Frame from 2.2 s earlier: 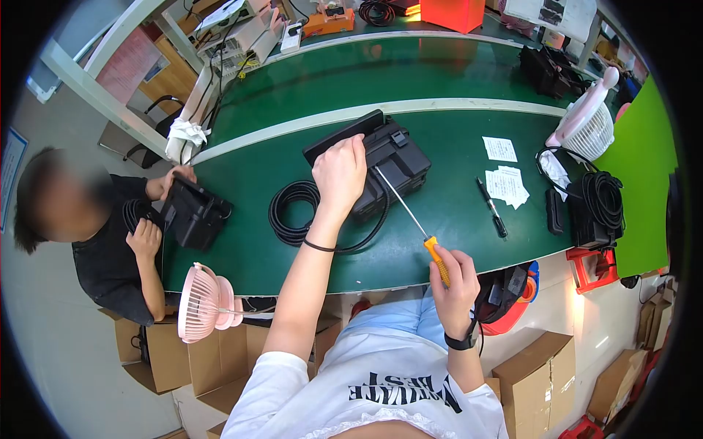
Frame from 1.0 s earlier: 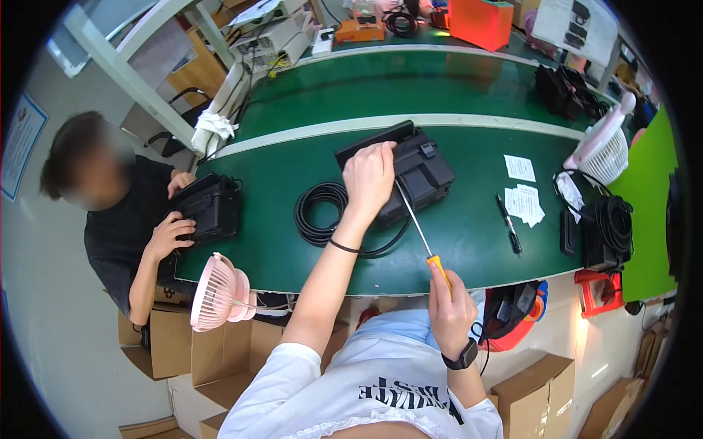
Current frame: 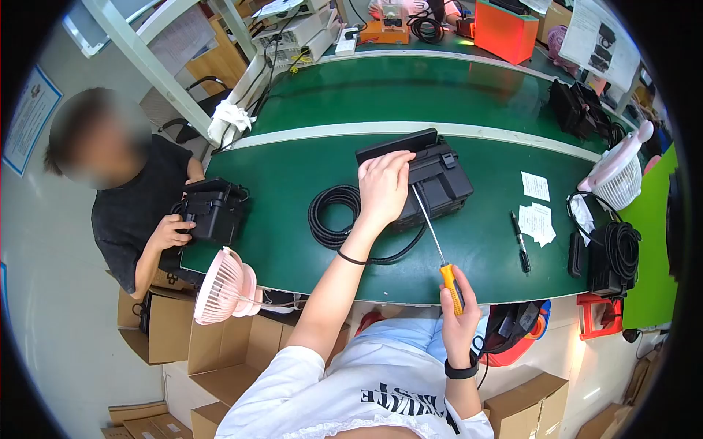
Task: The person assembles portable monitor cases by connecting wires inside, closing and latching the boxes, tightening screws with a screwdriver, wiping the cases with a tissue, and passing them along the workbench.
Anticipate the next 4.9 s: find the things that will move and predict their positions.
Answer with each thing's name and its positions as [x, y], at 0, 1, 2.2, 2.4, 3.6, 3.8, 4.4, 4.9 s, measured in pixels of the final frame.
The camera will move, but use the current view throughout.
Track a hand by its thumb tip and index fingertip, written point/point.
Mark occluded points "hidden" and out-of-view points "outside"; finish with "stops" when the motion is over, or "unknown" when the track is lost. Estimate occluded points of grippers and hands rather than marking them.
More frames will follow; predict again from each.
black monitor case with cable: [420, 178] [434, 199] [441, 252] [439, 254] [354, 187] [305, 175] [269, 176] [269, 176]
yellow-handled screwdriver: [443, 259] [501, 235] [483, 204] [495, 223] [496, 229] stops
left hand: [406, 165]/[410, 158] [433, 222]/[431, 198] [417, 302]/[374, 230] [415, 307]/[373, 231] [379, 228]/[308, 210] [336, 203]/[268, 204] [301, 224]/[262, 224] [310, 347]/[367, 340]
right hand: [444, 290]/[455, 267] [506, 265]/[511, 243] [490, 248]/[491, 235] [491, 247]/[489, 238] [502, 248]/[501, 241] [502, 248]/[501, 243] [506, 250]/[504, 247] [508, 249]/[506, 245]

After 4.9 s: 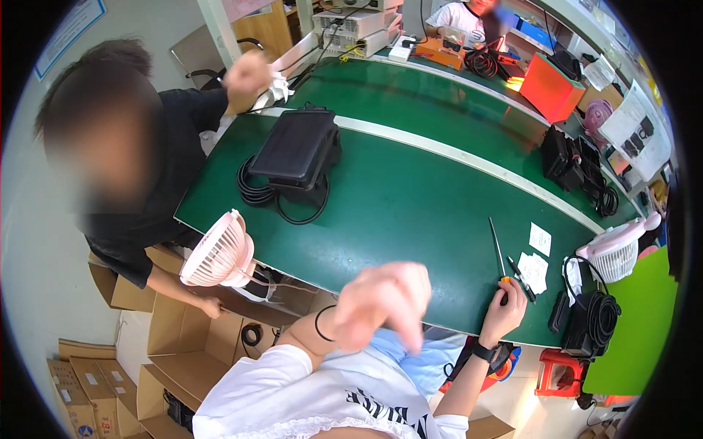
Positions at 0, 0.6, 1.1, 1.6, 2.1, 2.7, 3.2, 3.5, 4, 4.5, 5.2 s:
yellow-handled screwdriver: [502, 269] [503, 268] [505, 270] [506, 271] [506, 268] [507, 265] [521, 271] stops
black monitor case with cable: [561, 156] [561, 156] [561, 156] [561, 156] [561, 156] [533, 143] [471, 178] [451, 235] [426, 241] [438, 241] [450, 247]
left hand: [358, 343]/[408, 343] outside outside [540, 244]/[511, 258] [542, 186]/[547, 167] [523, 138]/[520, 134] [441, 184]/[444, 175] [399, 267]/[407, 267] [369, 266]/[381, 266] [378, 264]/[386, 260] [399, 238]/[403, 232]
right hand: [505, 289]/[503, 285] [505, 289]/[504, 285] [507, 290]/[506, 286] [506, 291]/[507, 287] [504, 294]/[507, 289] [505, 293]/[506, 288] [510, 291]/[506, 286] [507, 292]/[514, 280] [473, 275]/[480, 260] [470, 309]/[469, 299] [465, 281]/[489, 266]

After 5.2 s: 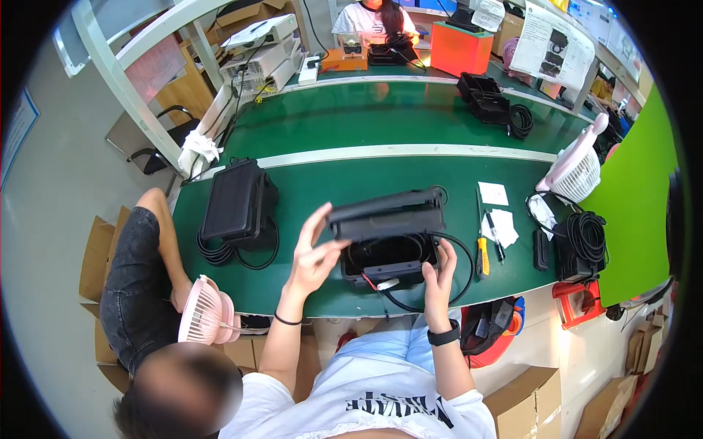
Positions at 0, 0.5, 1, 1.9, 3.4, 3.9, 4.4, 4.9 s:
black monitor case with cable: [388, 239] [388, 234] [387, 235] [388, 234] [390, 242] [381, 247] [379, 253] [389, 252]
coiled black cable: [387, 248] [387, 248] [397, 246] [301, 255] [308, 254] stops
left hand: [341, 249]/[346, 242] [367, 239]/[364, 213] [382, 247]/[378, 223] [289, 276]/[288, 282] [360, 287]/[360, 273] [390, 287]/[402, 260] [362, 267]/[377, 253] [407, 315]/[396, 284]
right hand: [424, 263]/[443, 240] [424, 266]/[440, 242] [423, 269]/[437, 245] [412, 373]/[399, 370] [438, 266]/[441, 236] [443, 266]/[441, 236] [432, 279]/[435, 250] [444, 235]/[450, 214]

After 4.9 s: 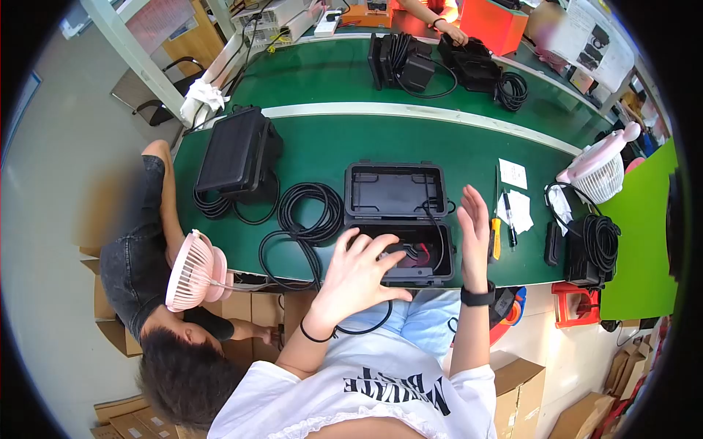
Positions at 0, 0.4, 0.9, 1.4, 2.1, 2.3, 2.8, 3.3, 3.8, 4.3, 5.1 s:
black monitor case with cable: [398, 222] [402, 231] [389, 213] [386, 189] [379, 197] [382, 213] [401, 239] [400, 233] [405, 229] [406, 222] [402, 229]
black monitor case with cable: [400, 63] [400, 63] [400, 63] [400, 63] [427, 87] [439, 105] [448, 116] stops
left hand: [408, 293]/[400, 256] [400, 297]/[405, 276] [394, 278]/[400, 250] [391, 270]/[396, 244] [393, 270]/[399, 250] [391, 278]/[395, 261] [386, 296]/[397, 287] [383, 299]/[394, 278] [423, 301]/[447, 284] [425, 284]/[437, 268] [384, 274]/[363, 261]
right hand: [459, 210]/[468, 187] [447, 204]/[449, 180] [454, 176]/[454, 158] [405, 114]/[404, 93] [480, 138]/[487, 140] [484, 178]/[490, 178] [456, 205]/[458, 191] [456, 208]/[460, 179] [459, 209]/[464, 181] [468, 206]/[467, 180] [471, 231]/[459, 214]

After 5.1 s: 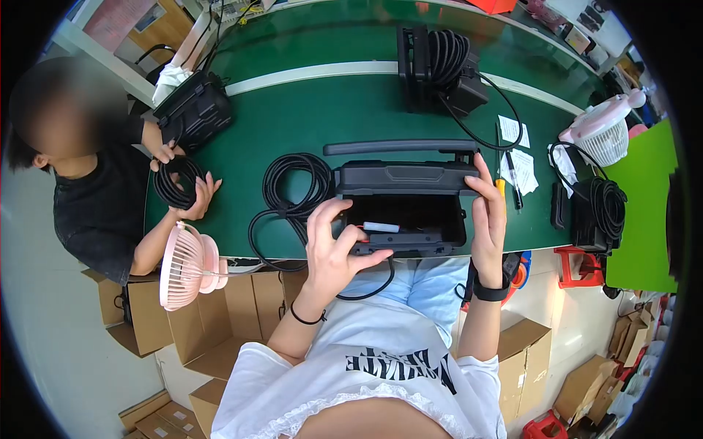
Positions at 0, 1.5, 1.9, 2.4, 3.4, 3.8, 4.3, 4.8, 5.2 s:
yellow-handled screwdriver: [500, 178] [500, 178] [500, 178] [500, 178] [500, 178] [500, 178] [483, 191] [439, 248] [435, 252]
black monitor case with cable: [402, 201] [404, 187] [405, 186] [406, 186] [400, 177] [396, 167] stops
left hand: [384, 248]/[360, 236] [382, 220]/[362, 205] [385, 218]/[364, 204] [388, 219]/[368, 204] [371, 193]/[326, 158] [414, 172]/[418, 131] [384, 137]/[386, 133] [377, 131]/[382, 127] [378, 129]/[383, 127]
right hand: [478, 197]/[464, 179] [425, 231]/[454, 216] [432, 225]/[460, 215] [439, 224]/[453, 214] [446, 184]/[459, 153] [469, 176]/[477, 157] [492, 216]/[490, 204] [448, 279]/[450, 277] [442, 285]/[439, 280]

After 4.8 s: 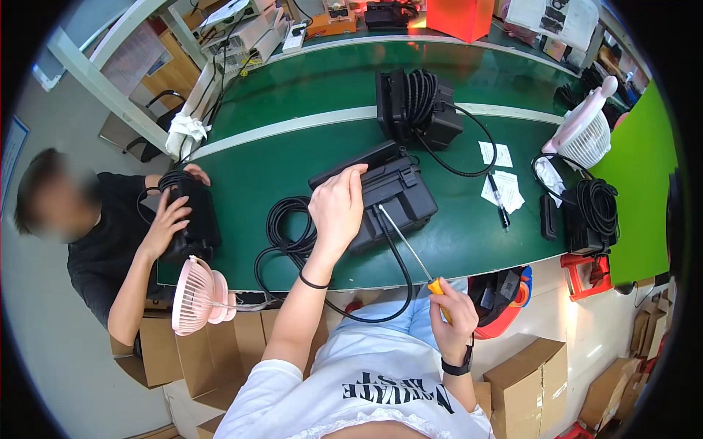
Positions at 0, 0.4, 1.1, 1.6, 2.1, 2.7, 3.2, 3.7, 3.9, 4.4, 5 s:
yellow-handled screwdriver: [426, 272] [423, 276] [419, 279] [412, 285] [405, 288] [406, 294] [467, 218] stops
crumpled white tissue: [550, 178] [550, 178] [550, 178] [550, 178] [550, 178] [550, 178] [550, 178] [547, 174] [511, 162] [492, 159] [412, 203]
right hand: [436, 300]/[436, 296] [431, 305]/[425, 300] [425, 307]/[421, 299] [419, 315]/[413, 309] [410, 318]/[402, 310] [420, 333]/[411, 330] [505, 220]/[506, 210] [519, 174]/[530, 167] [501, 167]/[506, 154] [495, 175]/[503, 162] [409, 233]/[391, 206]

